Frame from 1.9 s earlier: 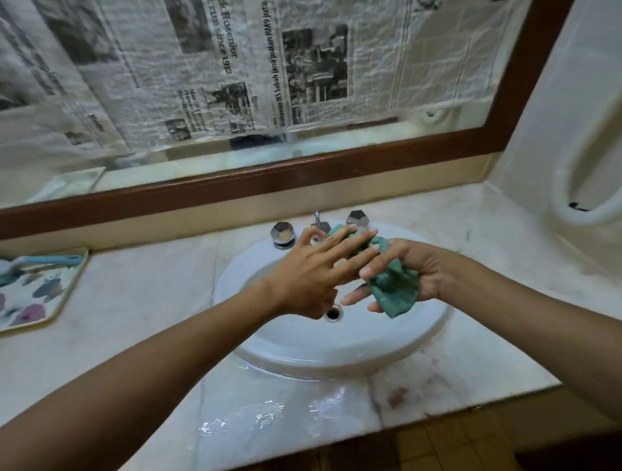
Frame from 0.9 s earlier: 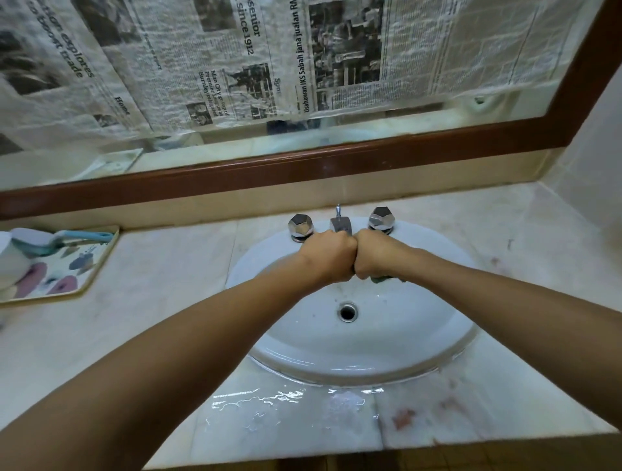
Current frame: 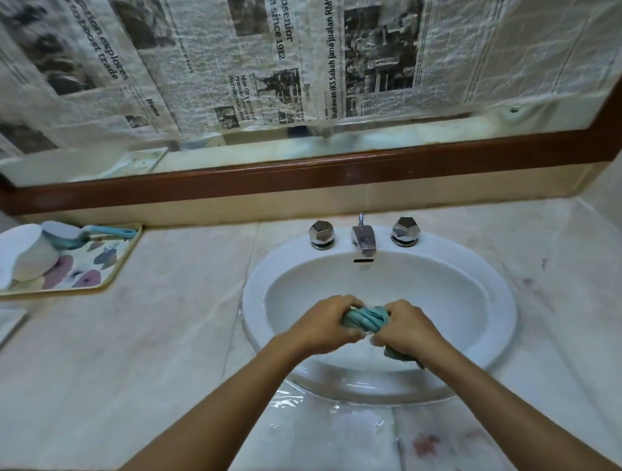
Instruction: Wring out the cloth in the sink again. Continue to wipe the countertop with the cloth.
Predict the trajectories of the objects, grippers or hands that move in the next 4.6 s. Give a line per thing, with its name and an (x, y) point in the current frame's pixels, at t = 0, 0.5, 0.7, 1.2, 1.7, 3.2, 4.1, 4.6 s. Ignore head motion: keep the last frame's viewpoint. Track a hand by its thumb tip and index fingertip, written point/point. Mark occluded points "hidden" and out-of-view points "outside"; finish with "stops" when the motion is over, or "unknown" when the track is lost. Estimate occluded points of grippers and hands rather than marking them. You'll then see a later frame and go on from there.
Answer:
green cleaning cloth: (369, 320) (267, 355) (237, 394) (197, 361) (195, 316) (140, 420) (140, 330) (200, 362)
left hand: (363, 333)/(362, 309) (273, 353)/(290, 351) (218, 376)/(236, 370) (33, 460)/(37, 447) (40, 407)/(25, 394) (17, 401)/(26, 397) (92, 338)/(89, 326) (94, 339)/(91, 330)
right hand: (374, 339)/(376, 326) (272, 373)/(259, 360) (239, 382)/(224, 369) (173, 386)/(188, 350) (184, 330)/(197, 302) (128, 455)/(124, 418) (120, 348)/(125, 322) (176, 381)/(195, 344)

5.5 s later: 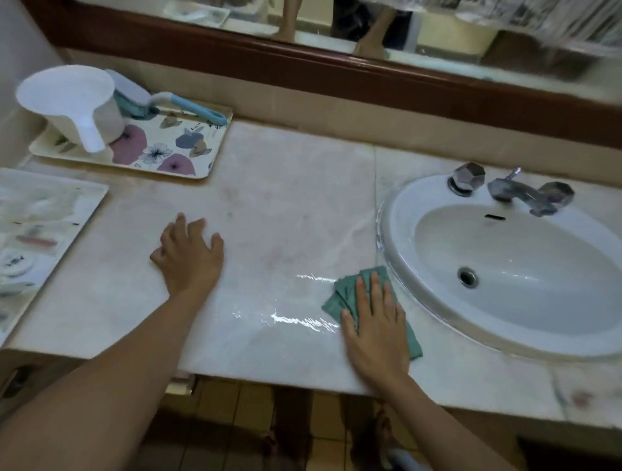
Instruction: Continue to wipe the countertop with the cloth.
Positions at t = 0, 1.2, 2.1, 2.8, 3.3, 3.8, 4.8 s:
green cleaning cloth: (369, 309) outside outside outside outside outside outside
left hand: (215, 237)/(201, 225) (619, 342)/(610, 328) (621, 320)/(614, 332) outside/(612, 318) outside/(618, 283) outside outside
right hand: (347, 309)/(364, 275) outside outside outside outside outside outside

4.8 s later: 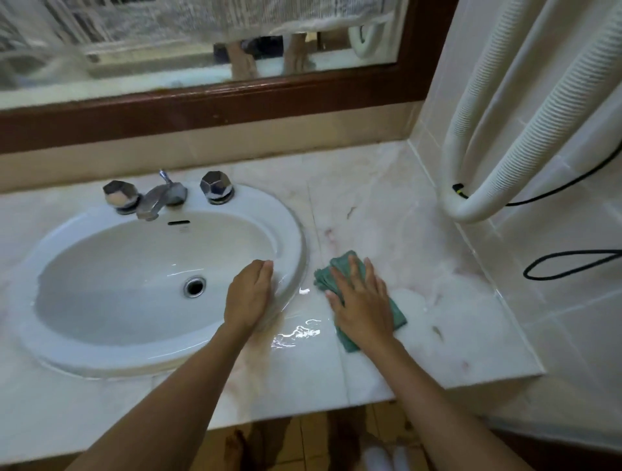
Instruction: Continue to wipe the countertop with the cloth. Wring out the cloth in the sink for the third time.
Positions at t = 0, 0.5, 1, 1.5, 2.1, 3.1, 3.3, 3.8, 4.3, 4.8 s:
green cleaning cloth: (355, 296) (266, 373) (130, 384) (145, 281) hidden (401, 316) (461, 290) (425, 244) (338, 239) (413, 222)
left hand: (266, 264)/(272, 279) (183, 343)/(202, 330) (128, 375)/(140, 320) (132, 288)/(147, 235) (127, 276)/(122, 277) (229, 297)/(233, 283) (266, 274)/(270, 258) (292, 255)/(282, 235) stops
right hand: (331, 291)/(333, 270) (252, 369)/(245, 345) (95, 353)/(88, 338) (103, 309)/(99, 297) (133, 270)/(134, 235) (401, 303)/(393, 303) (445, 305)/(451, 271) (408, 249)/(411, 231) (322, 252)/(321, 231) (396, 223)/(403, 205)

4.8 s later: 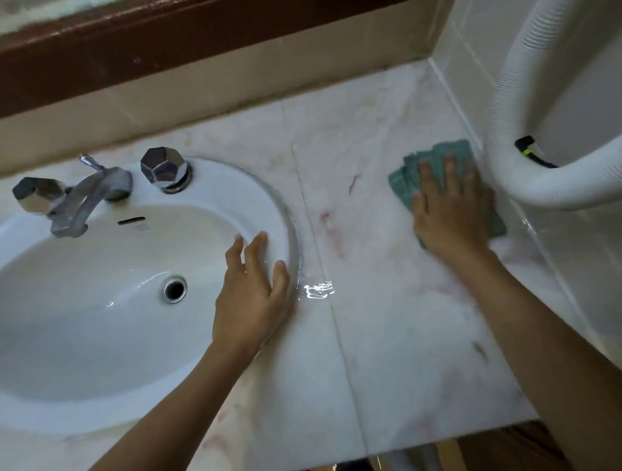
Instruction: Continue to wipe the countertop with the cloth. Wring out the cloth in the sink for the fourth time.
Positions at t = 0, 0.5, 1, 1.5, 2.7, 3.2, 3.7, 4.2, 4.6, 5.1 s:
green cleaning cloth: (443, 189) (386, 313) (381, 214) (438, 322) outside outside outside outside outside (33, 285)
left hand: (279, 261)/(263, 232) (278, 263)/(263, 234) (275, 261)/(263, 234) (257, 277)/(253, 255) outside outside outside outside outside outside/(1, 291)
right hand: (420, 193)/(428, 165) (368, 341)/(363, 298) (355, 225)/(368, 191) (415, 333)/(422, 290) outside outside outside outside (21, 323)/outside (53, 298)/(41, 288)

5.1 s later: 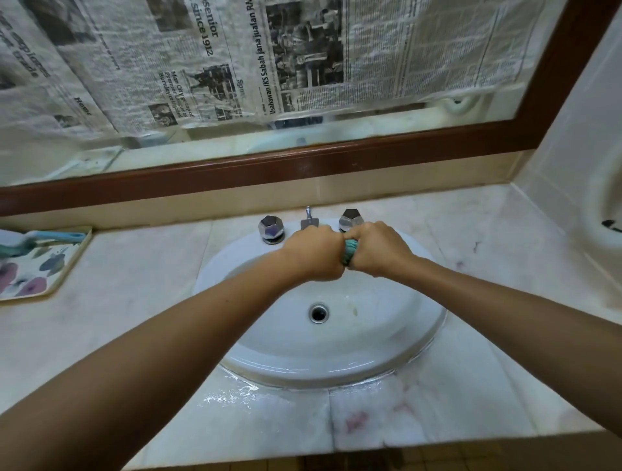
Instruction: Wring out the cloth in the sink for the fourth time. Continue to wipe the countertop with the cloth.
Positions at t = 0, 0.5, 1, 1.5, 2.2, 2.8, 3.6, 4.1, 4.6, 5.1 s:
green cleaning cloth: (350, 252) (367, 281) (392, 282) (354, 264) (363, 319) (468, 391) (588, 336) (505, 248) (554, 291) (504, 343)
left hand: (334, 254)/(332, 252) (340, 295)/(354, 267) (321, 271)/(328, 264) (342, 271)/(343, 271) (359, 317)/(356, 307) (427, 355)/(421, 340) (438, 286)/(420, 267) (443, 285)/(440, 274) (430, 280)/(428, 266) (430, 282)/(426, 267)
right hand: (356, 261)/(346, 256) (357, 308)/(367, 290) (367, 279)/(369, 271) (365, 266)/(363, 264) (373, 352)/(360, 318) (476, 427)/(462, 372) (577, 355)/(573, 324) (493, 256)/(496, 242) (556, 306)/(545, 282) (516, 370)/(503, 329)

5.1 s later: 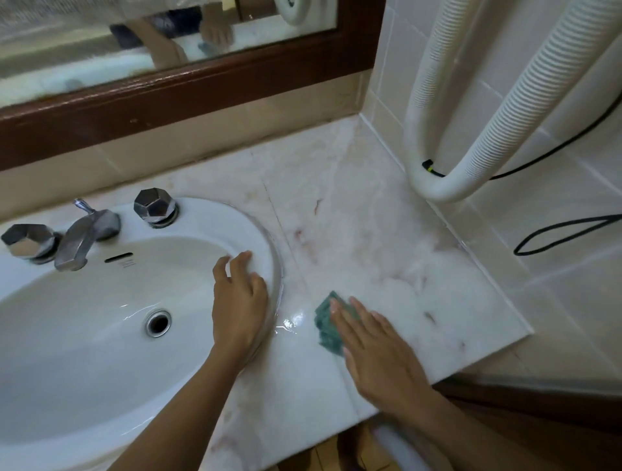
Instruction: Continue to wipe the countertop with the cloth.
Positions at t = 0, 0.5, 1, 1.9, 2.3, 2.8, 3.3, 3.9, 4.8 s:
green cleaning cloth: (337, 325) (384, 197) (395, 216) (378, 243) (426, 268) (347, 241) (453, 294) (425, 288) (311, 331)
left hand: (251, 276)/(250, 254) (254, 275)/(252, 254) (256, 276)/(254, 256) (255, 275)/(253, 254) (252, 275)/(251, 254) (255, 276)/(252, 256) (254, 274)/(250, 254) (221, 408)/(223, 387) outside
right hand: (348, 352)/(336, 309) (377, 211)/(390, 185) (400, 235)/(396, 213) (397, 260)/(379, 230) (434, 295)/(431, 265) (340, 273)/(351, 243) (465, 322)/(457, 285) (430, 313)/(431, 275) (319, 362)/(319, 322)

